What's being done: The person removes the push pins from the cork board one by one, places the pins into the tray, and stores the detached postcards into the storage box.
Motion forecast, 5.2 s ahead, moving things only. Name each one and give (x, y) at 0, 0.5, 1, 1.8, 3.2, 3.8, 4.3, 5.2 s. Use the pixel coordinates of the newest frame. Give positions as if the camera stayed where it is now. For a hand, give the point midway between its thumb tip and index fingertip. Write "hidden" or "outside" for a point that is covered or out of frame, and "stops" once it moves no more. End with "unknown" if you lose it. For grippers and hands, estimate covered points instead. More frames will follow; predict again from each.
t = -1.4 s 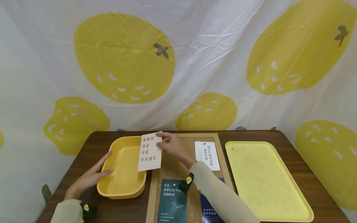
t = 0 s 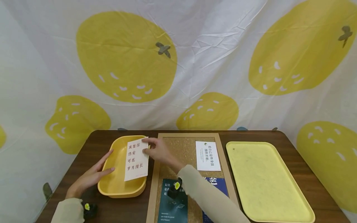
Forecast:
pale pink postcard with red writing: (137, 159) (133, 163) (132, 166) (130, 168) (126, 170) stops
right hand: (146, 144) (143, 146) (141, 149) (139, 151) stops

